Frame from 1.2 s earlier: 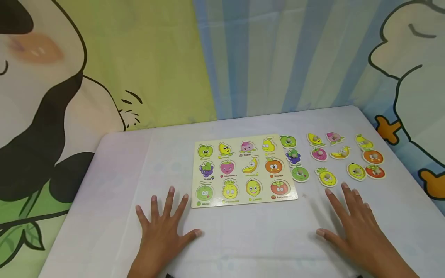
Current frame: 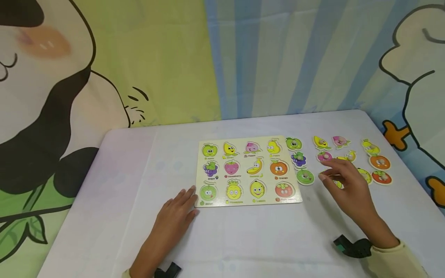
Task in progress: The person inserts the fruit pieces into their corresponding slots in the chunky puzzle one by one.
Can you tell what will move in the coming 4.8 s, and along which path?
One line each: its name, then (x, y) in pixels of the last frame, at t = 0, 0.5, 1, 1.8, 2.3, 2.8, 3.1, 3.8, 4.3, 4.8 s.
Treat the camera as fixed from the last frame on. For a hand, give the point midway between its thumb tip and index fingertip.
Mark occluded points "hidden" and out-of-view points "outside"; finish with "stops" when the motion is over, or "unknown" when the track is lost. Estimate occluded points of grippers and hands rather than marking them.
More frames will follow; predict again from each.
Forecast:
green apple puzzle piece: (294, 144) (294, 144) (294, 144) (291, 143) (293, 141) (283, 137) (273, 137) (246, 139) (230, 143) (217, 147)
right hand: (320, 172) (307, 147) (296, 137) (292, 141) (295, 139) (285, 135) (276, 135) (247, 138) (231, 142) (218, 147)

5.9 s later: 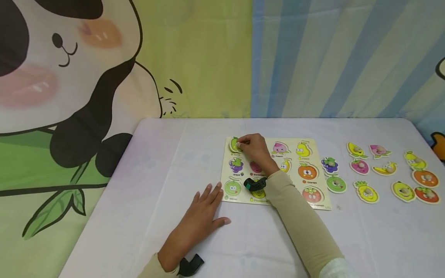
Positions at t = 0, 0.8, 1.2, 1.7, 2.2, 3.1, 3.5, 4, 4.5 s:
right hand: (236, 143) (235, 144) (237, 143) (240, 142) (251, 137) (283, 134) (301, 131) (324, 131) (356, 132)

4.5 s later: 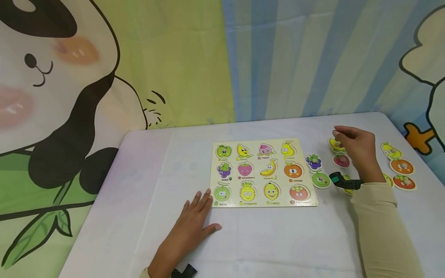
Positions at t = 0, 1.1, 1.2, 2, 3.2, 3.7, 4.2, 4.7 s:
yellow mango puzzle piece: (337, 144) (335, 145) (334, 144) (328, 142) (299, 140) (280, 140) (269, 139) (253, 140)
right hand: (335, 128) (337, 142) (337, 142) (329, 141) (300, 137) (281, 140) (269, 137) (253, 139)

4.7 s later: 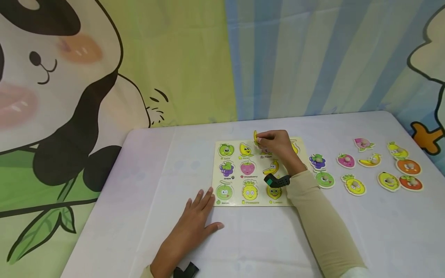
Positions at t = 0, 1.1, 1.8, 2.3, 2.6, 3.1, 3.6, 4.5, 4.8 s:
yellow mango puzzle piece: (256, 139) (245, 146) stops
right hand: (256, 138) (245, 146) (242, 148) (242, 149) (242, 149) (243, 147) (254, 136) (278, 133) (290, 131)

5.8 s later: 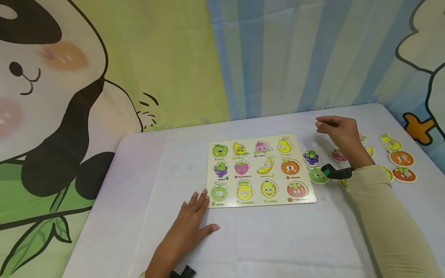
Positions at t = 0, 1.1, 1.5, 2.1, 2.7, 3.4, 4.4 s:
pink peach puzzle piece: (362, 138) (362, 138) (362, 138) (354, 138) (352, 136) (331, 128) (294, 133)
right hand: (316, 120) (352, 125) (359, 128) (356, 134) (356, 131) (333, 123) (295, 127)

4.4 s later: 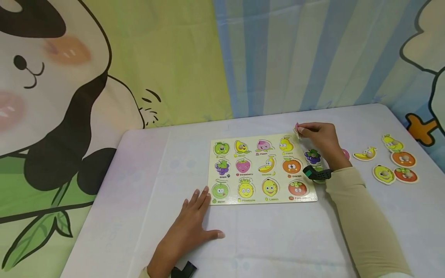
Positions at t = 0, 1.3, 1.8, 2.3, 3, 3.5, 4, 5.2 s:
pink peach puzzle piece: (297, 131) (268, 140) (265, 142) stops
right hand: (298, 126) (267, 138) (265, 140) (261, 142) (260, 144) (258, 144) (259, 144) (288, 133)

